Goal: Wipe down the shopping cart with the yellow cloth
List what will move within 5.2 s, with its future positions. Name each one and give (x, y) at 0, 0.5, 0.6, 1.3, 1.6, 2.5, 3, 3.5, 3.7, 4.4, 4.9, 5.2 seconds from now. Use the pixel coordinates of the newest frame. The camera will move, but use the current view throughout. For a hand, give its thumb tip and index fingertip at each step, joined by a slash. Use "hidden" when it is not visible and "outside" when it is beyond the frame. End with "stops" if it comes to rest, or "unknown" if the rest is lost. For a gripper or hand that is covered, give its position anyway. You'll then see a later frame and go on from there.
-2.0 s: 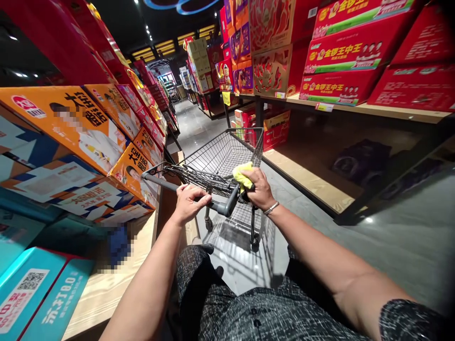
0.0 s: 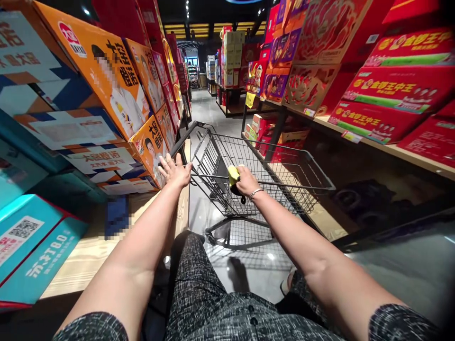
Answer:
yellow cloth: (233, 175) (221, 177) (223, 175) (216, 157) (225, 192) (235, 186) (238, 156) (253, 145) (253, 145) (259, 151) (263, 182) (266, 149)
black wire shopping cart: (249, 180) (252, 193) (254, 195) (246, 202) (248, 200) (247, 198) (249, 196) (249, 195) (247, 194) (250, 196) stops
left hand: (190, 164)/(179, 156) (188, 157)/(172, 153) (197, 161)/(178, 156) (204, 171)/(197, 159) (207, 173)/(199, 162) (207, 174)/(203, 163) (206, 174)/(201, 160) (206, 174)/(201, 159) (206, 174)/(201, 159) (224, 179)/(228, 169) (223, 172)/(221, 169) (223, 173)/(220, 165)
right hand: (239, 183)/(234, 171) (226, 180)/(222, 174) (227, 178)/(223, 170) (219, 166)/(211, 161) (229, 195)/(221, 196) (238, 188)/(231, 186) (241, 160)/(236, 156) (251, 152)/(248, 150) (250, 153)/(248, 152) (256, 160)/(251, 157) (262, 187)/(258, 188) (264, 158)/(259, 156)

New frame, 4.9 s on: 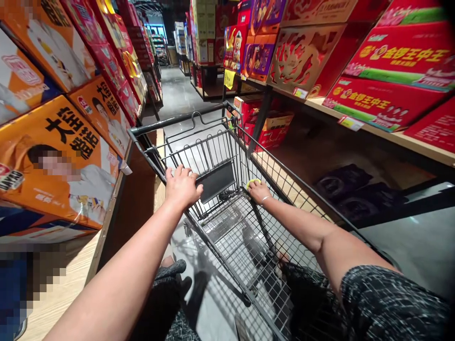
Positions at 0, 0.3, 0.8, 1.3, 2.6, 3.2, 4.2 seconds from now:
yellow cloth: (253, 184) (256, 144) (262, 191) (262, 173) (265, 185) (226, 207) (214, 219)
black wire shopping cart: (242, 216) (243, 215) (247, 214) (245, 212) (248, 220) (245, 206) (246, 203)
left hand: (202, 185)/(199, 178) (201, 185)/(197, 172) (196, 170)/(185, 146) (198, 173)/(184, 147) (222, 207)/(216, 188) (228, 205)/(226, 198) (211, 196)/(204, 173)
right hand: (252, 191)/(248, 192) (254, 156)/(248, 153) (260, 198)/(257, 200) (262, 183)/(255, 180) (265, 193)/(260, 191) (233, 212)/(229, 207) (220, 220)/(212, 219)

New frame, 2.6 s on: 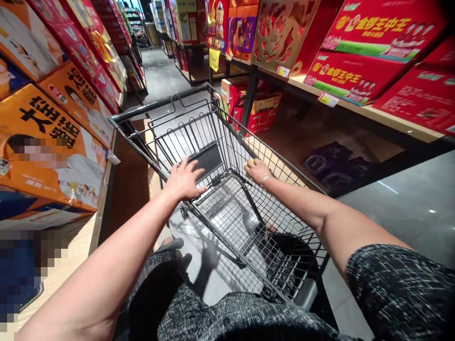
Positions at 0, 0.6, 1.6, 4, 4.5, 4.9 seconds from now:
yellow cloth: (250, 165) (217, 189) (206, 200) (231, 246) (239, 214) (246, 185)
black wire shopping cart: (231, 194) (228, 182) (229, 181) (214, 184) stops
left hand: (206, 184)/(202, 169) (212, 182)/(210, 177) (197, 177)/(189, 156) (200, 187)/(194, 168) (197, 186)/(194, 168) (195, 186)/(194, 170)
right hand: (249, 172)/(246, 171) (223, 192)/(219, 189) (212, 201)/(204, 201) (229, 240)/(229, 230) unknown

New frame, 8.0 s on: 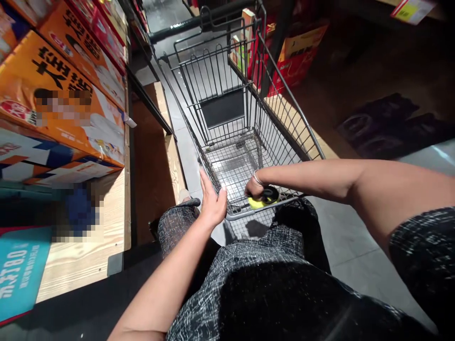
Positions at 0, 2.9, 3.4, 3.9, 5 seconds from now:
yellow cloth: (259, 201) hidden hidden (205, 125) hidden
black wire shopping cart: (235, 137) (217, 117) (219, 117) (212, 119) (239, 138)
left hand: (223, 187)/(201, 167) (186, 156)/(168, 126) (196, 166)/(175, 136) (202, 166)/(179, 138) (193, 161)/(180, 163)

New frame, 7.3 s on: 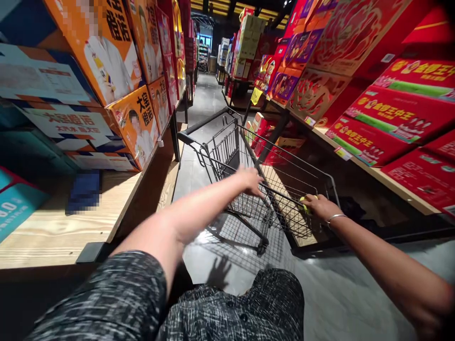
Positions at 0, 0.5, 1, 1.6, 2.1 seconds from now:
yellow cloth: (304, 203) (277, 182) (194, 188) (213, 191) (215, 190)
black wire shopping cart: (259, 180) (247, 179) (240, 191) (245, 196) (248, 191)
left hand: (260, 192)/(260, 176) (196, 160)/(194, 150) (190, 196)/(194, 183) (178, 202)/(173, 165) (187, 197)/(182, 166)
right hand: (310, 210)/(300, 206) (279, 187)/(270, 179) (195, 198)/(181, 176) (208, 200)/(199, 187) (214, 201)/(208, 188)

